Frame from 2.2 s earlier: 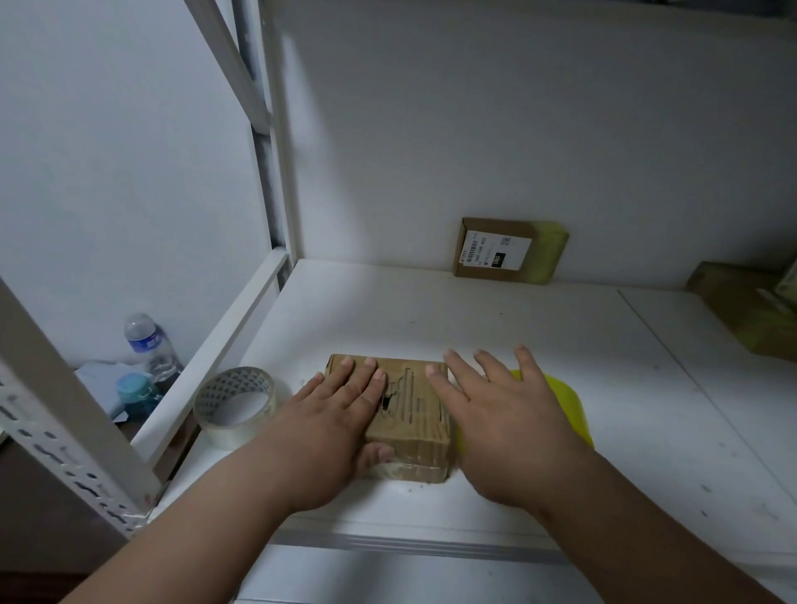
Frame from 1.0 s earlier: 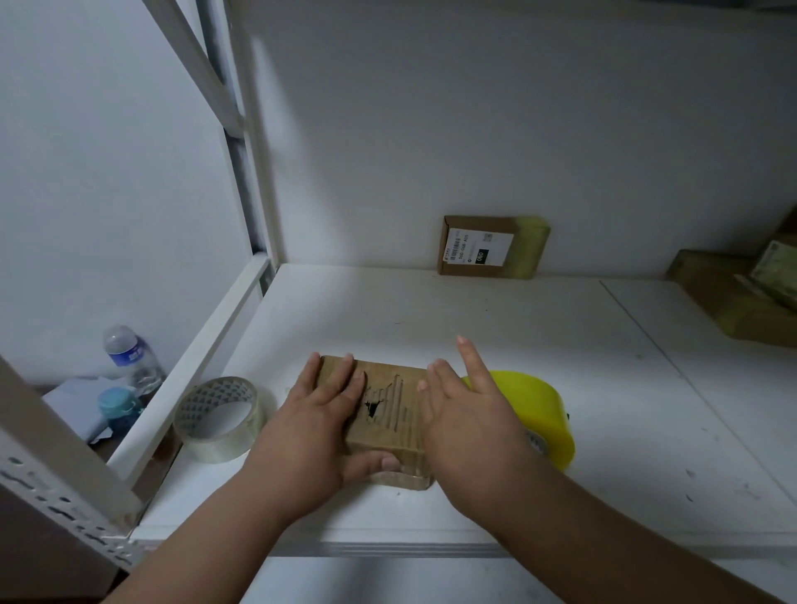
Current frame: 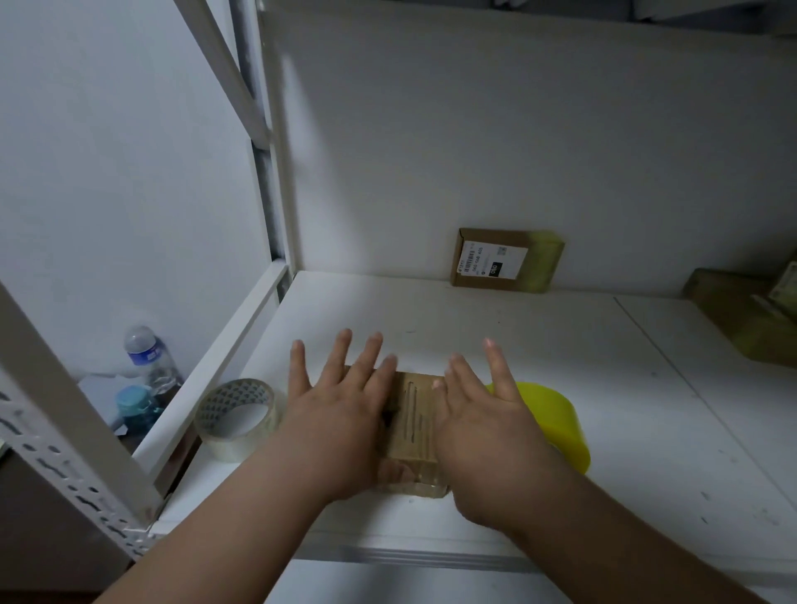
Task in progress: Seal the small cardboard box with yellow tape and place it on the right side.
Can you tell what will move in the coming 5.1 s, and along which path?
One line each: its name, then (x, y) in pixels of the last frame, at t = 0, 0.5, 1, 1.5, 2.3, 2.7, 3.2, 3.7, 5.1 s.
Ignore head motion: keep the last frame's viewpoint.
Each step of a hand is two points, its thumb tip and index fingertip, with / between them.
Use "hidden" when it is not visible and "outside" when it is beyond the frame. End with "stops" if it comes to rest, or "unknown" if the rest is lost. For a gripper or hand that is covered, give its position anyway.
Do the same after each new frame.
small cardboard box: (398, 430) (398, 423) (432, 415) (399, 428) (374, 421) (363, 432) (363, 428) (359, 430) (392, 450)
yellow tape roll: (542, 431) (530, 430) (513, 275) (465, 320) (472, 359) (443, 321) (462, 320) (501, 391) (369, 361)
left hand: (417, 462)/(393, 345) (459, 481)/(454, 357) (449, 406)/(424, 299) (403, 454)/(378, 336) (401, 462)/(400, 322) (414, 446)/(390, 324) (409, 413)/(404, 347) (383, 418)/(388, 329) (369, 478)/(358, 378)
right hand: (448, 449)/(427, 369) (537, 470)/(526, 378) (561, 318)/(528, 272) (502, 343)/(488, 288) (501, 384)/(493, 329) (462, 309)/(470, 279) (484, 290)/(488, 274) (542, 358)/(518, 326) (409, 398)/(400, 335)

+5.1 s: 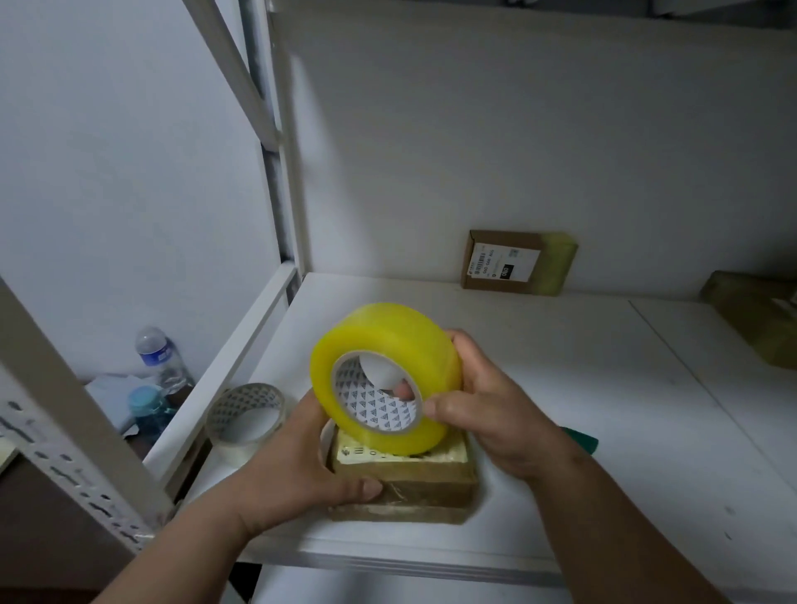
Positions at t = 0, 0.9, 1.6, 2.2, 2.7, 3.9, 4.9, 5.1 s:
small cardboard box: (403, 461) (402, 454) (424, 441) (405, 446) (382, 435) (404, 447) (388, 449) (391, 451)
yellow tape roll: (385, 379) (547, 441) (550, 401) (441, 350) (510, 421) (448, 375) (520, 454) (519, 453)
left hand: (380, 490)/(368, 385) (378, 484)/(344, 372) (463, 482)/(432, 346) (426, 450)/(412, 346) (387, 454)/(369, 340) (397, 467)/(349, 351) (379, 489)/(344, 368) (387, 478)/(364, 372)
right hand: (422, 409)/(412, 343) (586, 465)/(556, 402) (598, 433)/(576, 342) (462, 368)/(458, 262) (537, 447)/(507, 367) (469, 395)/(463, 343) (525, 475)/(505, 409) (524, 462)/(502, 399)

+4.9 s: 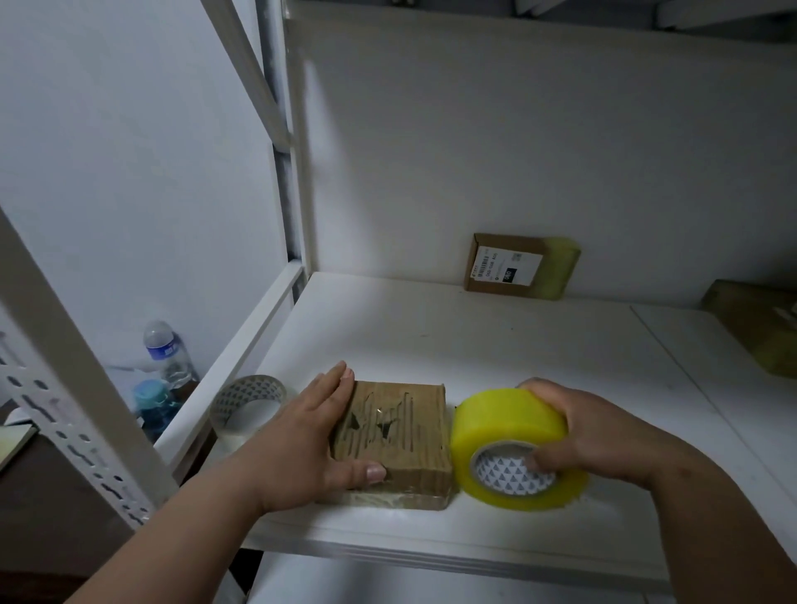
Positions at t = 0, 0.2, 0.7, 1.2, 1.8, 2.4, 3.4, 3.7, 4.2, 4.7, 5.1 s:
small cardboard box: (390, 441) (393, 442) (391, 435) (390, 443) (398, 448) (419, 436) (355, 440) (363, 443) (380, 430) (401, 454) (382, 471)
yellow tape roll: (518, 448) (517, 448) (526, 455) (526, 455) (513, 455) (532, 408) (495, 418) (482, 452) (483, 416) (442, 392) (355, 399)
left hand: (381, 478)/(349, 363) (389, 467)/(368, 367) (395, 465)/(383, 417) (382, 490)/(375, 394) (413, 493)/(400, 369) (453, 489)/(458, 351) (356, 476)/(347, 364) (365, 486)/(366, 356) (401, 478)/(413, 332) (386, 492)/(396, 371) (364, 512)/(365, 402)
right hand: (522, 469)/(504, 406) (522, 458)/(502, 397) (382, 472)/(388, 387) (435, 497)/(446, 437) (536, 480)/(522, 368) (552, 442)/(551, 373) (518, 420)/(496, 316) (504, 441)/(487, 365) (554, 441)/(530, 297) (473, 409)/(460, 339) (397, 431)/(395, 379)

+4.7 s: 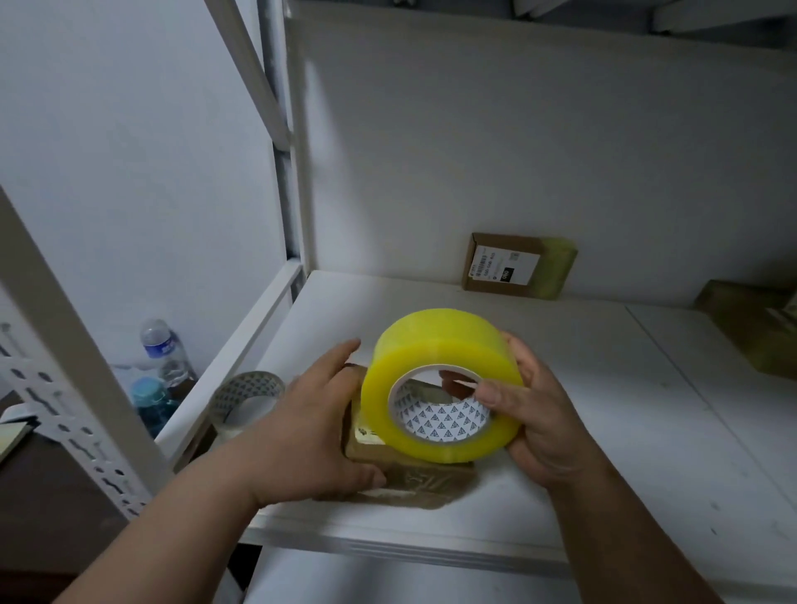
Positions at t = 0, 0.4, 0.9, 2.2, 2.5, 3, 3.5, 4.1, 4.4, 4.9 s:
small cardboard box: (401, 448) (382, 465) (377, 447) (414, 422) (387, 439) (367, 444) (359, 434) (356, 441) (356, 432) (382, 435)
yellow tape roll: (442, 386) (357, 394) (467, 396) (530, 355) (454, 330) (437, 349) (475, 451) (438, 385) (417, 369) (381, 368)
left hand: (386, 485)/(396, 367) (364, 506)/(365, 398) (364, 506)/(333, 365) (429, 451)/(389, 327) (391, 469)/(381, 337) (370, 474)/(372, 345) (354, 476)/(345, 341) (312, 472)/(326, 372) (321, 430)/(329, 362) (333, 419)/(360, 372)
right hand: (473, 402)/(460, 335) (398, 425)/(395, 374) (501, 410)/(502, 348) (591, 364)/(581, 322) (499, 302)/(489, 257) (464, 379)/(470, 280) (499, 471)/(486, 382) (457, 396)/(461, 325) (426, 383)/(432, 298) (397, 392)/(412, 304)

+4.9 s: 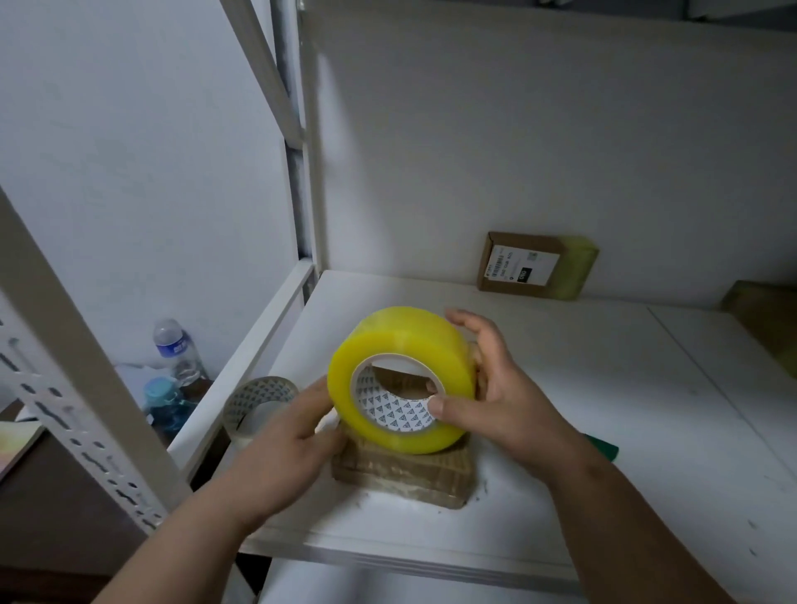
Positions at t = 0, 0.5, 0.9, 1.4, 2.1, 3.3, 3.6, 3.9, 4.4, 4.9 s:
small cardboard box: (402, 448) (407, 452) (409, 431) (415, 431) (416, 428) (423, 442) (424, 439) (453, 461) (412, 457) (405, 443)
yellow tape roll: (402, 380) (436, 389) (545, 433) (544, 456) (551, 456) (545, 459) (553, 439) (538, 370) (447, 364) (536, 419)
left hand: (350, 431)/(379, 382) (389, 461)/(372, 375) (383, 461)/(357, 366) (399, 467)/(398, 410) (408, 463)/(402, 416) (461, 492)/(444, 392) (476, 501)/(479, 368) (487, 488)/(481, 366) (416, 476)/(399, 365) (398, 487)/(391, 378)
right hand: (420, 406)/(435, 312) (461, 422)/(456, 353) (575, 447)/(546, 357) (570, 466)/(538, 391) (440, 498)/(445, 448) (569, 497)/(555, 422) (566, 454)/(570, 386) (594, 371)/(559, 292) (496, 365)/(479, 310) (591, 412)/(538, 353)

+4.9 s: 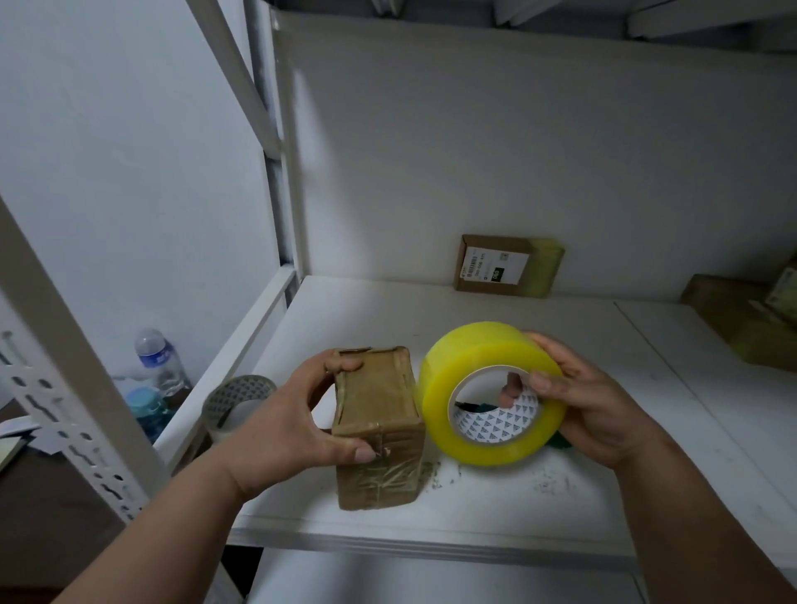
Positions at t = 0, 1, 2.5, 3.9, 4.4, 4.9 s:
small cardboard box: (379, 426) (393, 454) (407, 425) (408, 422) (425, 406) (380, 423)
yellow tape roll: (491, 394) (365, 378) (516, 419) (519, 421) (530, 344) (422, 330)
left hand: (372, 464)/(366, 369) (372, 471)/(371, 400) (436, 467)/(407, 346) (441, 463)/(429, 354) (442, 439)/(402, 316) (406, 432)/(394, 331)
right hand: (535, 383)/(497, 338) (396, 403)/(405, 325) (497, 422)/(480, 353) (533, 435)/(530, 338) (566, 349)/(554, 300) (434, 303)/(435, 242)

